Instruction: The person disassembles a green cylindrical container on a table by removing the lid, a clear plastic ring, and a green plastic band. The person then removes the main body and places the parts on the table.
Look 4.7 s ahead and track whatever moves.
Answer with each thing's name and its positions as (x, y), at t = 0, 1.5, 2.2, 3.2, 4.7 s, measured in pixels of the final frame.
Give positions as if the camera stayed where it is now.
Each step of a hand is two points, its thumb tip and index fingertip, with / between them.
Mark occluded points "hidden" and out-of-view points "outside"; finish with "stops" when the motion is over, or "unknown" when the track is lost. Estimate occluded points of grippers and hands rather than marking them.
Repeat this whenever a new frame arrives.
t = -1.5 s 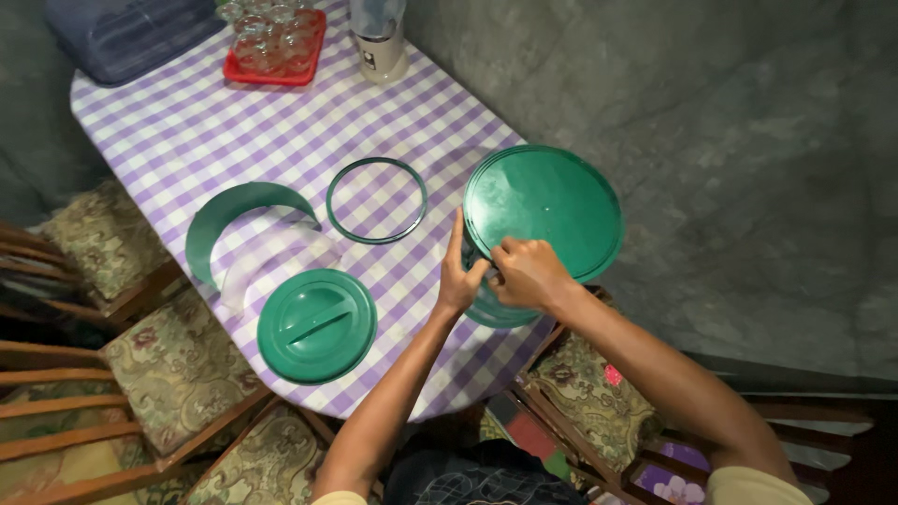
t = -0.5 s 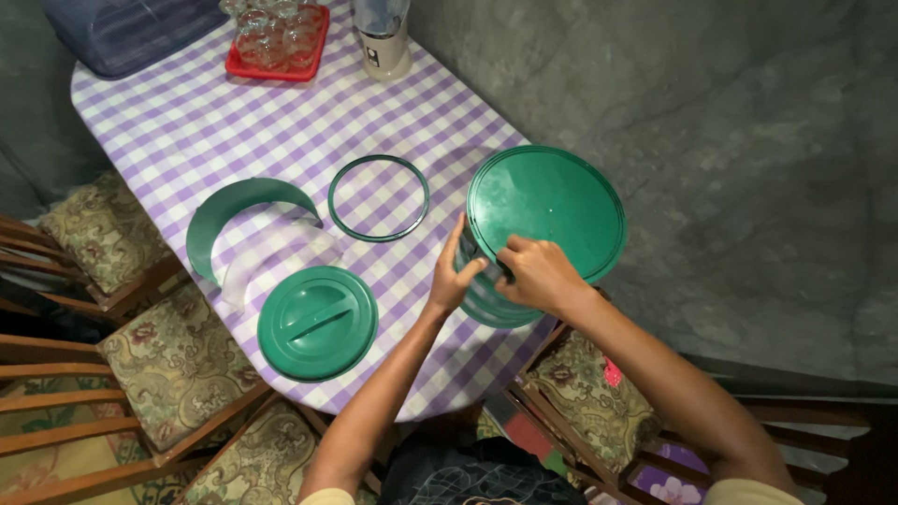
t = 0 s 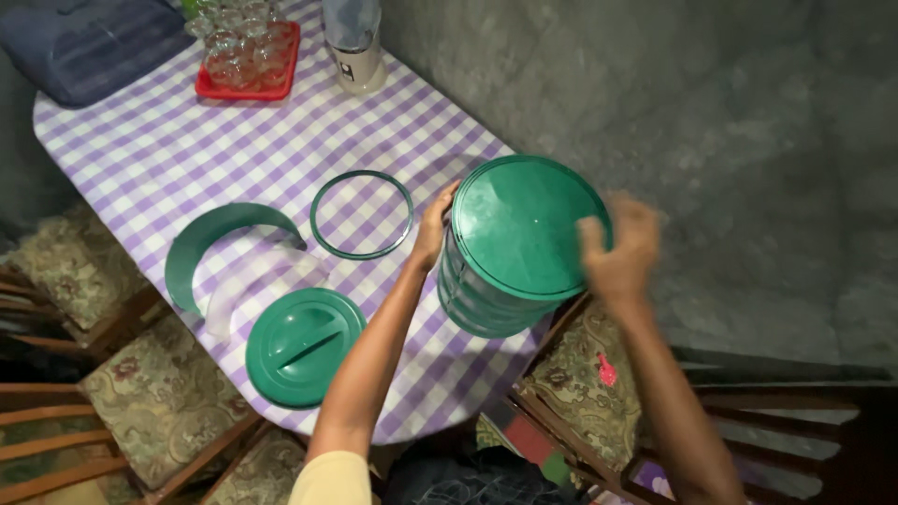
green cylindrical container body: (505, 278) (493, 277) (483, 272) (483, 276) (509, 269)
flat round green lid: (532, 226) (505, 222) (501, 220) (500, 225) (538, 214)
left hand: (445, 197)/(459, 182) (432, 274)/(415, 246) (431, 261)/(414, 220) (428, 252)/(416, 208) (452, 214)/(450, 190)
right hand: (587, 225)/(612, 205) (473, 282)/(473, 245) (462, 290)/(454, 265) (471, 292)/(461, 269) (526, 293)/(516, 272)

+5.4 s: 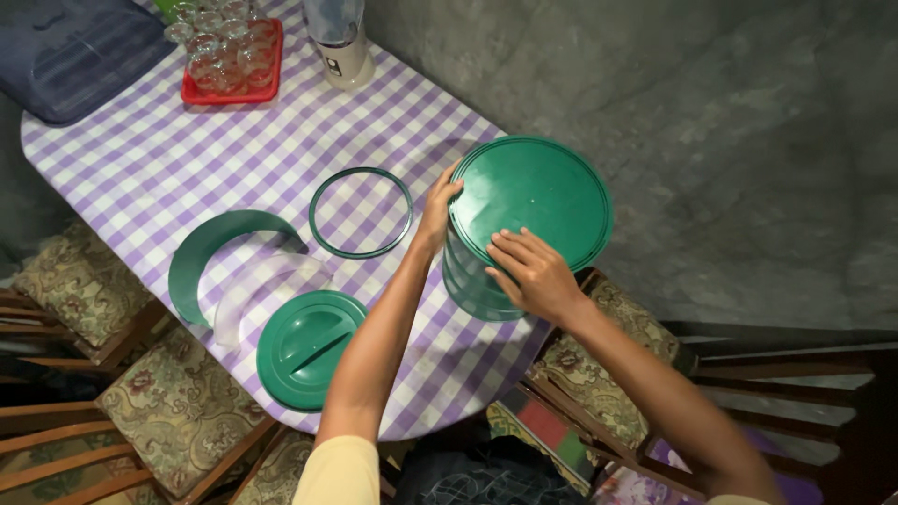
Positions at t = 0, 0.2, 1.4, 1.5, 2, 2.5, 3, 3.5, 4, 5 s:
green cylindrical container body: (505, 261) (505, 259) (482, 260) (482, 259) (478, 258) (481, 259) (482, 259) (465, 254) (464, 257) (460, 237)
flat round green lid: (530, 205) (528, 203) (497, 208) (496, 207) (494, 202) (500, 198) (494, 206) (468, 204) (471, 204) (473, 196)
left hand: (460, 181)/(464, 158) (454, 188)/(455, 165) (427, 251)/(400, 228) (406, 230)/(397, 204) (420, 198)/(417, 171) (419, 200)/(419, 174) (418, 218)/(414, 189) (434, 263)/(403, 242) (426, 273)/(397, 236) (421, 237)/(427, 226)
right hand: (490, 270)/(488, 248) (498, 273)/(494, 251) (496, 295)/(482, 265) (488, 292)/(480, 262) (478, 286)/(463, 256) (484, 272)/(463, 256) (490, 287)/(470, 270) (527, 277)/(505, 260) (470, 289)/(466, 269) (482, 277)/(482, 255)

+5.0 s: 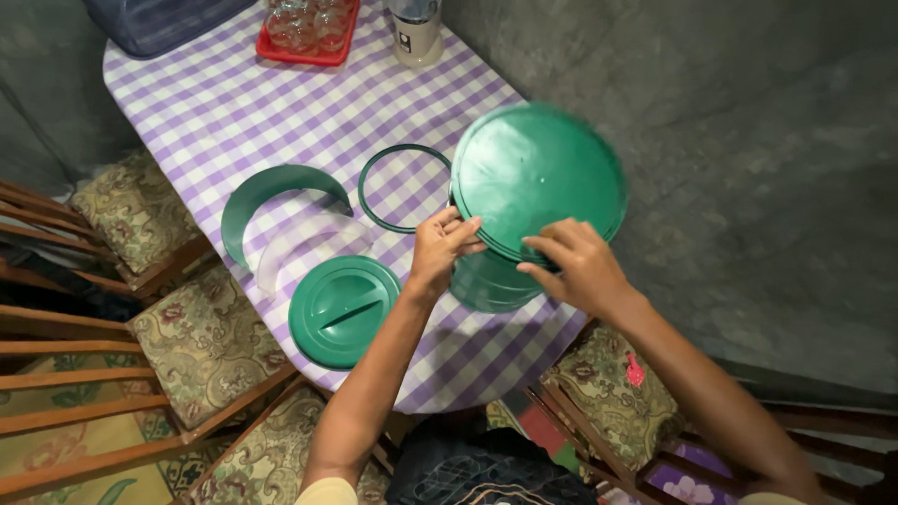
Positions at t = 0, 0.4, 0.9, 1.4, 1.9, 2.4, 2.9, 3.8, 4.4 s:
green cylindrical container body: (516, 245) (516, 245) (516, 245) (516, 245) (516, 245) (516, 245) (516, 245) (516, 245) (521, 222)
flat round green lid: (539, 184) (451, 161) (371, 308) (438, 369) (389, 338) (353, 315) (349, 311) stops
left hand: (474, 220)/(480, 212) (392, 236)/(392, 223) (309, 354)/(315, 338) (386, 395)/(382, 376) (338, 366)/(325, 351) (313, 350)/(291, 334) (309, 344)/(282, 333) (429, 231)/(425, 219) (462, 181)/(456, 164)
right hand: (529, 267)/(534, 245) (610, 221)/(618, 234) (471, 337)/(463, 314) (492, 363)/(496, 348) (451, 342)/(450, 323) (409, 309)/(404, 285) (402, 307)/(404, 279) (475, 300)/(482, 299) (573, 248)/(595, 235)

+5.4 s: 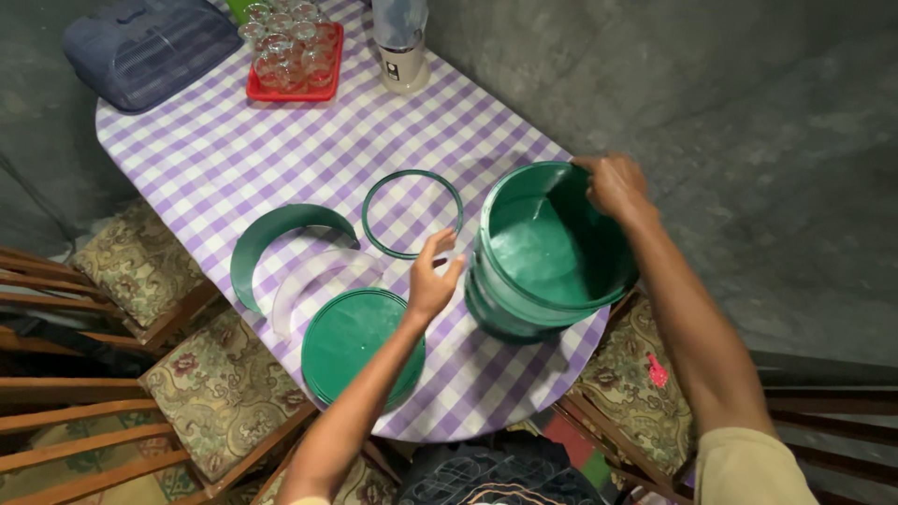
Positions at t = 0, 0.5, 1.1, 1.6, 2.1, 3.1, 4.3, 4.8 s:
green cylindrical container body: (544, 251) (555, 241) (556, 236) (557, 235) (556, 235) (554, 237) (557, 231) (557, 231)
clear curved plastic panel: (508, 292) (524, 288) (513, 280) (517, 281) (515, 284) (395, 327) (317, 328) (304, 285)
left hand: (460, 256)/(451, 231) (493, 259)/(488, 250) (494, 257)/(488, 256) (498, 263)/(497, 254) (489, 270)/(495, 264) (320, 282)/(330, 282) (294, 376)/(231, 348) (266, 352)/(267, 346)
right hand: (596, 186)/(577, 161) (572, 162)/(571, 148) (524, 288)/(531, 269) (530, 278)/(537, 264) (533, 271)/(537, 266) (485, 288)/(486, 270) (385, 317)/(362, 300) (377, 291)/(379, 282)

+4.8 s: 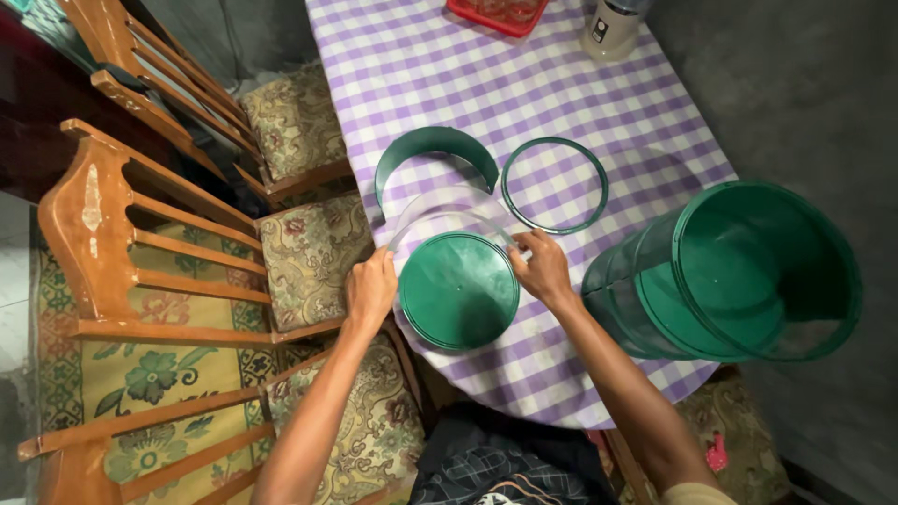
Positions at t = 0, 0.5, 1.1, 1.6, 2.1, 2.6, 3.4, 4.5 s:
green cylindrical container body: (718, 276) (718, 276) (718, 276) (718, 276) (718, 276) (718, 276) (718, 276) (708, 261)
clear curved plastic panel: (449, 210) (456, 197) (449, 195) stops
left hand: (389, 254)/(389, 248) (401, 238)/(395, 227) (402, 240)/(397, 236) (400, 238)/(386, 230) (396, 235)/(391, 223) (404, 233)/(367, 209) (635, 282)/(633, 217) (662, 241)/(645, 194)
right hand: (510, 249)/(514, 241) (519, 232)/(524, 225) (507, 223)/(511, 221) (506, 222)/(517, 207) (499, 219)/(505, 216) (500, 215)/(511, 212) (645, 310)/(659, 304) (651, 245)/(670, 217)

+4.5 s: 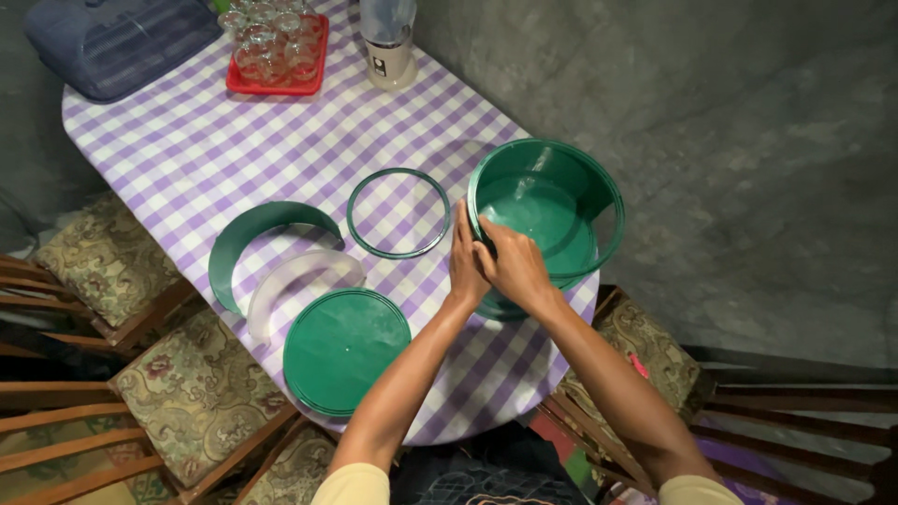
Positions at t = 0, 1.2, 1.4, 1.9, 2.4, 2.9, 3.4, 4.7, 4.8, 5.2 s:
left hand: (490, 234)/(458, 201) (492, 267)/(458, 213) (452, 264)/(433, 221) (455, 251)/(447, 215) (483, 258)/(455, 215) (478, 253)/(459, 211) (478, 261)/(460, 210) (512, 277)/(457, 217) stops
right hand: (477, 246)/(480, 215) (465, 224)/(485, 212) (464, 220)/(479, 204) (497, 275)/(487, 238) (501, 277)/(495, 243) (481, 259)/(477, 224) stops

